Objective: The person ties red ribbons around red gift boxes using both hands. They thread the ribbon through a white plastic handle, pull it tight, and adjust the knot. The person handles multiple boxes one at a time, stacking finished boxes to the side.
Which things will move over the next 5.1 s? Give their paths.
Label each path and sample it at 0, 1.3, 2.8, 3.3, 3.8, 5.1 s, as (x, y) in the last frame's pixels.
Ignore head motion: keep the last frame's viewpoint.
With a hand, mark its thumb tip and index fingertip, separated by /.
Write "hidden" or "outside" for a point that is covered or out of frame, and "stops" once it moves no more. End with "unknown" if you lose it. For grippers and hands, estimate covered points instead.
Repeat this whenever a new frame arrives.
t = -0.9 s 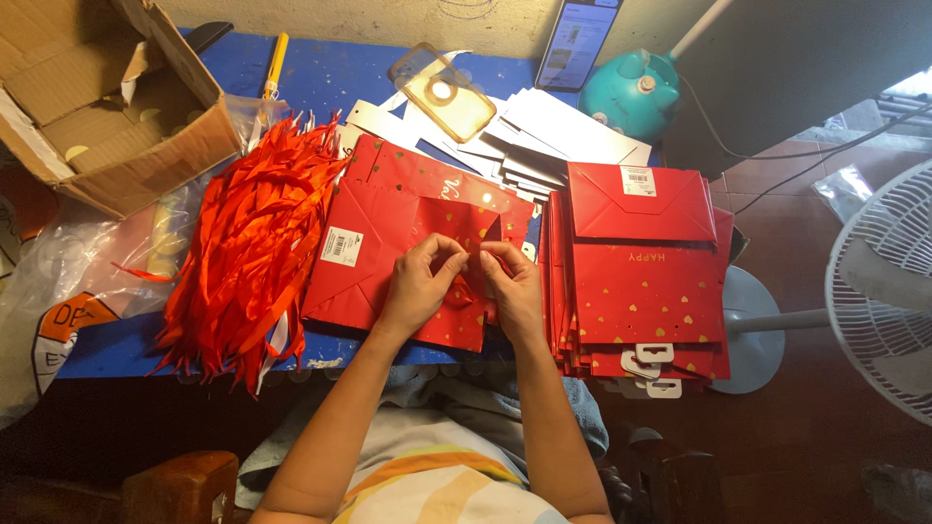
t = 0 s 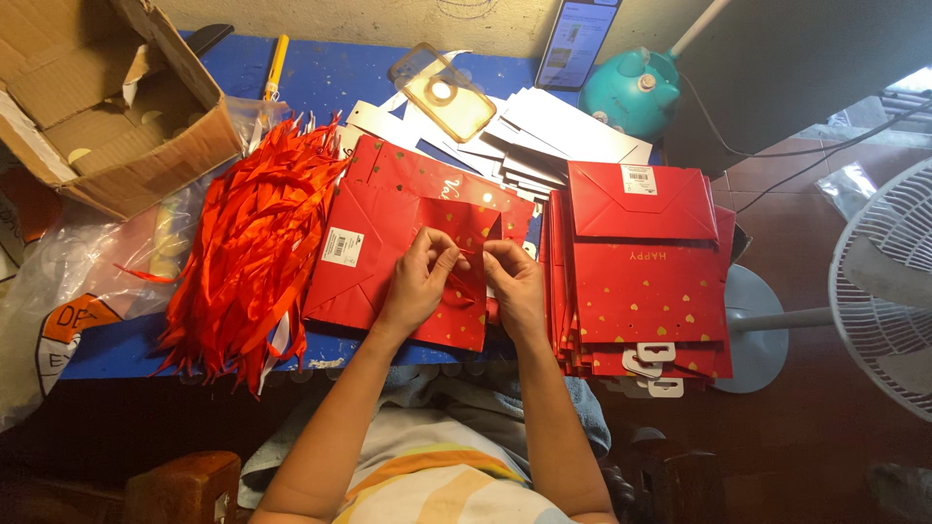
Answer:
red ribbon: (457, 290) (460, 286) (461, 286) (461, 285) (372, 281) (368, 276)
left hand: (464, 243)/(457, 242) (467, 250)/(455, 250) (475, 253)/(467, 246) (468, 244)/(462, 244) (291, 224)/(292, 223) (253, 217)/(257, 209)
right hand: (483, 251)/(480, 245) (478, 255)/(474, 249) (477, 260)/(475, 257) (482, 254)/(479, 247) (475, 259)/(471, 251) (456, 295)/(455, 297)

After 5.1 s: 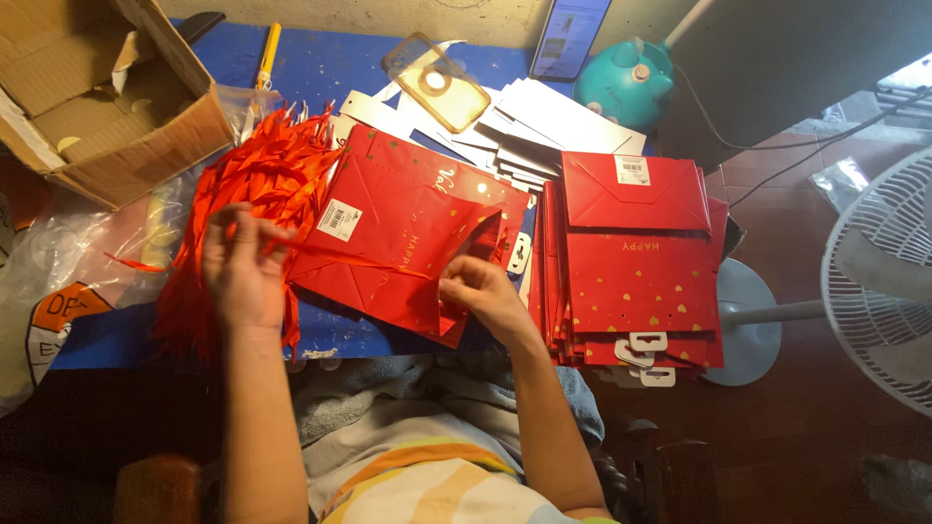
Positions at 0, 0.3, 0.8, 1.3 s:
red ribbon: (357, 261) (318, 264) (320, 273) (322, 275)
left hand: (242, 201)/(245, 193) (156, 208)/(152, 206) (333, 356)/(278, 353) (492, 479)/(486, 481)

